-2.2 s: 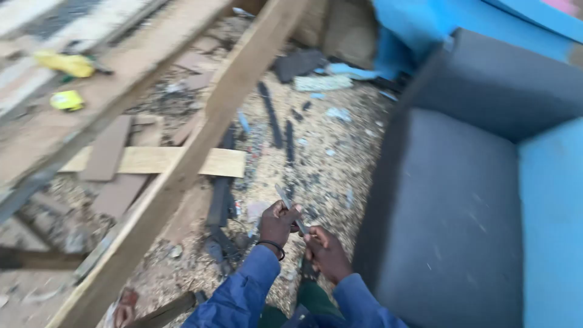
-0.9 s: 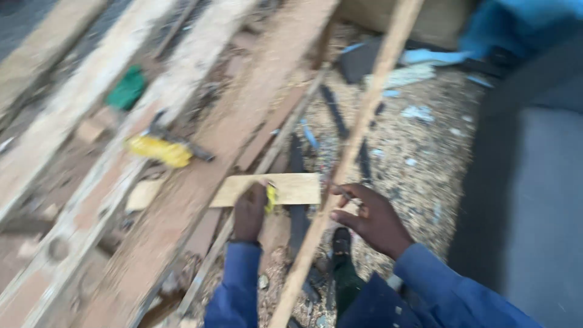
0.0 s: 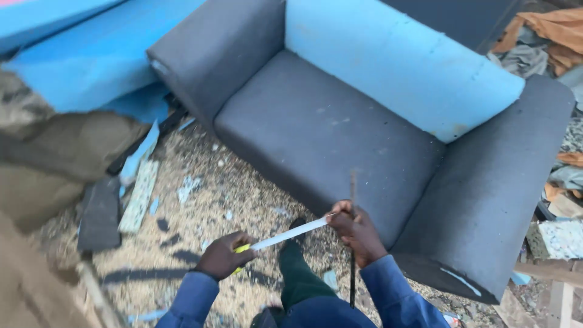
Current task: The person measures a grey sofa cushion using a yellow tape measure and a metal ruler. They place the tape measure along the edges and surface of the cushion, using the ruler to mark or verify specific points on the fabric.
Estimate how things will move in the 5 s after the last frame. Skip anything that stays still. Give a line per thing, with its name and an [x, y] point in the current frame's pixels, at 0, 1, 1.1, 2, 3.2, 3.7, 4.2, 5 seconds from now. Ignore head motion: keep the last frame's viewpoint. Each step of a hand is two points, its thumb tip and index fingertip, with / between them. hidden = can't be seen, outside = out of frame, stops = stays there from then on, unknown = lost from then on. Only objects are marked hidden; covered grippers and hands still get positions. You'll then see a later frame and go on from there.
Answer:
yellow tape measure: [240, 249] [300, 96] [299, 92] [378, 88] [391, 93] [386, 94] [384, 91] [359, 71]
thin metal ruler: [353, 235] [358, 191] [339, 189] [369, 176] [368, 176] [383, 160] [401, 128] [403, 129]
left hand: [255, 251]/[250, 252] [293, 122]/[289, 122] [293, 116]/[289, 117] [365, 104]/[365, 104] [377, 110]/[378, 111] [375, 113]/[377, 112] [378, 111]/[379, 110] [353, 90]/[352, 88]
right hand: [326, 215]/[336, 215] [363, 179]/[354, 186] [339, 179]/[335, 184] [372, 169]/[368, 177] [373, 169]/[369, 177] [384, 150]/[379, 158] [397, 121]/[397, 116] [401, 124]/[403, 117]

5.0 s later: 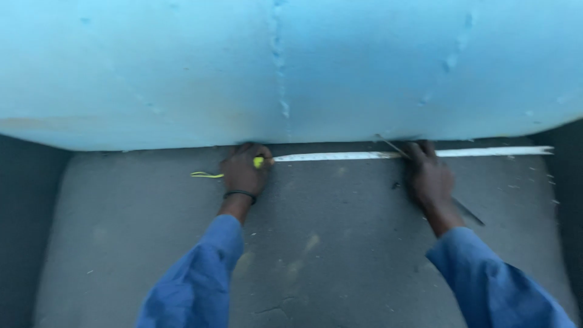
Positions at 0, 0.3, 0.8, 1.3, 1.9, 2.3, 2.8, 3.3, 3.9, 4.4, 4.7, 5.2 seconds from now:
yellow tape measure: [258, 162] [256, 160] [257, 158] [259, 159] [259, 158] [255, 159] [258, 158] [248, 160] outside [232, 250] [283, 235] [298, 182]
thin metal ruler: [430, 180] [407, 206] [318, 271] [306, 258] [303, 251] [299, 256] [313, 267] [312, 260] [304, 266] [284, 263] [273, 261] [273, 261]
left hand: [271, 161]/[268, 158] [270, 159]/[269, 156] [272, 158]/[271, 158] [268, 157]/[266, 159] [268, 156]/[264, 152] [271, 152]/[263, 154] [270, 151]/[266, 148] [259, 156]/[261, 160] [217, 296]/[220, 295] [233, 235]/[238, 234] [154, 201]/[152, 200] [87, 183]/[94, 189]
right hand: [417, 169]/[408, 148] [379, 188]/[396, 185] [312, 259]/[314, 250] [296, 224]/[298, 195] [293, 219]/[295, 191] [286, 217]/[290, 187] [296, 228]/[295, 197] [294, 223]/[296, 203] [272, 259]/[284, 271] [205, 251]/[225, 212] [265, 233]/[272, 226] [292, 179]/[295, 177]

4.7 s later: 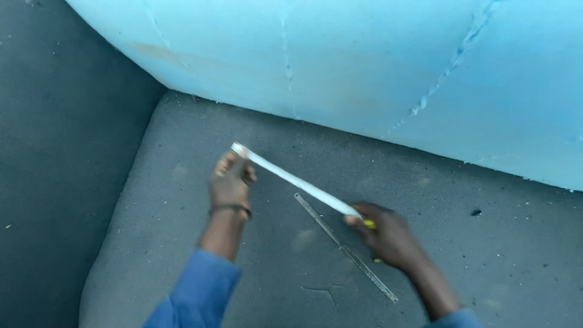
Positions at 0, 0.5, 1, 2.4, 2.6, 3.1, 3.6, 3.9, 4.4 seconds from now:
yellow tape measure: [369, 224] [382, 176] [357, 168] [425, 185] [438, 191] stops
thin metal ruler: [345, 249] [345, 249] [345, 249] [345, 249] [345, 249] [355, 281] [406, 230] [393, 206] [391, 204]
left hand: [245, 155]/[244, 154] [178, 121]/[182, 128] [260, 138]/[214, 126] [396, 175]/[334, 151] [397, 175]/[333, 150] [397, 174]/[333, 149] [391, 175]/[335, 148] [375, 177]/[335, 150] [354, 167]/[336, 146]
right hand: [348, 216]/[347, 211] [376, 173]/[377, 171] [353, 168]/[354, 166] [407, 193]/[415, 179] [375, 254]/[378, 244] [358, 287]/[361, 274] [388, 194]/[387, 176] [378, 177]/[383, 175] [377, 174]/[379, 161]

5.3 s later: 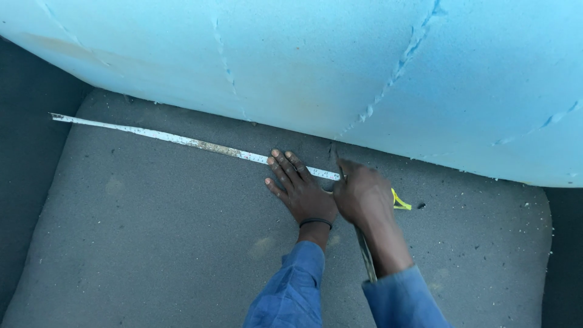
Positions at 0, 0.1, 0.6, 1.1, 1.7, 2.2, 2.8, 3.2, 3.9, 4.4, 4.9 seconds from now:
yellow tape measure: [390, 199] [390, 199] [371, 195] [371, 203] [371, 182] [373, 169] [372, 168] [379, 237] outside outside outside
thin metal ruler: [354, 217] [352, 208] [386, 216] [385, 214] [377, 190] [379, 170] [377, 171] [389, 243] outside outside outside
left hand: [345, 171]/[287, 154] [342, 168]/[287, 153] [346, 175]/[280, 153] [301, 176]/[292, 160] [214, 133]/[220, 130] [215, 128]/[214, 123] [213, 127]/[214, 122] [204, 187]/[205, 191] [184, 309]/[185, 313] [174, 326]/[177, 327] outside
right hand: [340, 181]/[338, 176] [341, 172]/[340, 168] [378, 197]/[378, 176] [344, 203]/[356, 178] [362, 175]/[351, 158] [363, 162]/[365, 161] [363, 158]/[364, 156] [366, 229]/[364, 219] outside outside outside

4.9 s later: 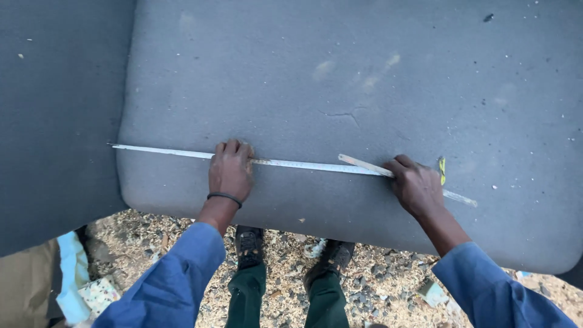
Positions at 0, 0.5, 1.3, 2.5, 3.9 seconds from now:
yellow tape measure: [405, 179] [403, 176] [406, 186] [406, 186] [353, 127]
thin metal ruler: [407, 179] [407, 177] [387, 256] [362, 255] [362, 251]
left hand: [248, 164]/[247, 159] [339, 165]/[335, 158] [338, 165]/[342, 162] [341, 162]/[348, 165] [335, 140]/[334, 140]
right hand: [396, 183]/[388, 170] [391, 178]/[387, 168] [385, 241]/[387, 228] [357, 214]/[356, 202] [354, 210]/[353, 198]

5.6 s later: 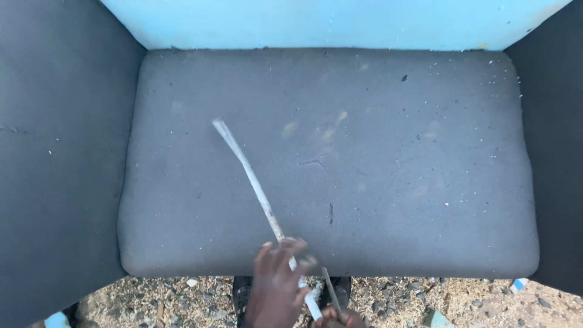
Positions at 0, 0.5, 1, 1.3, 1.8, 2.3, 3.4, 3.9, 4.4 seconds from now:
yellow tape measure: hidden hidden [403, 280] [461, 176] [407, 117] [405, 102] [404, 117] [377, 133] [373, 131]
thin metal ruler: hidden hidden hidden hidden [411, 120] [431, 108] [423, 113] [398, 127] [387, 129]

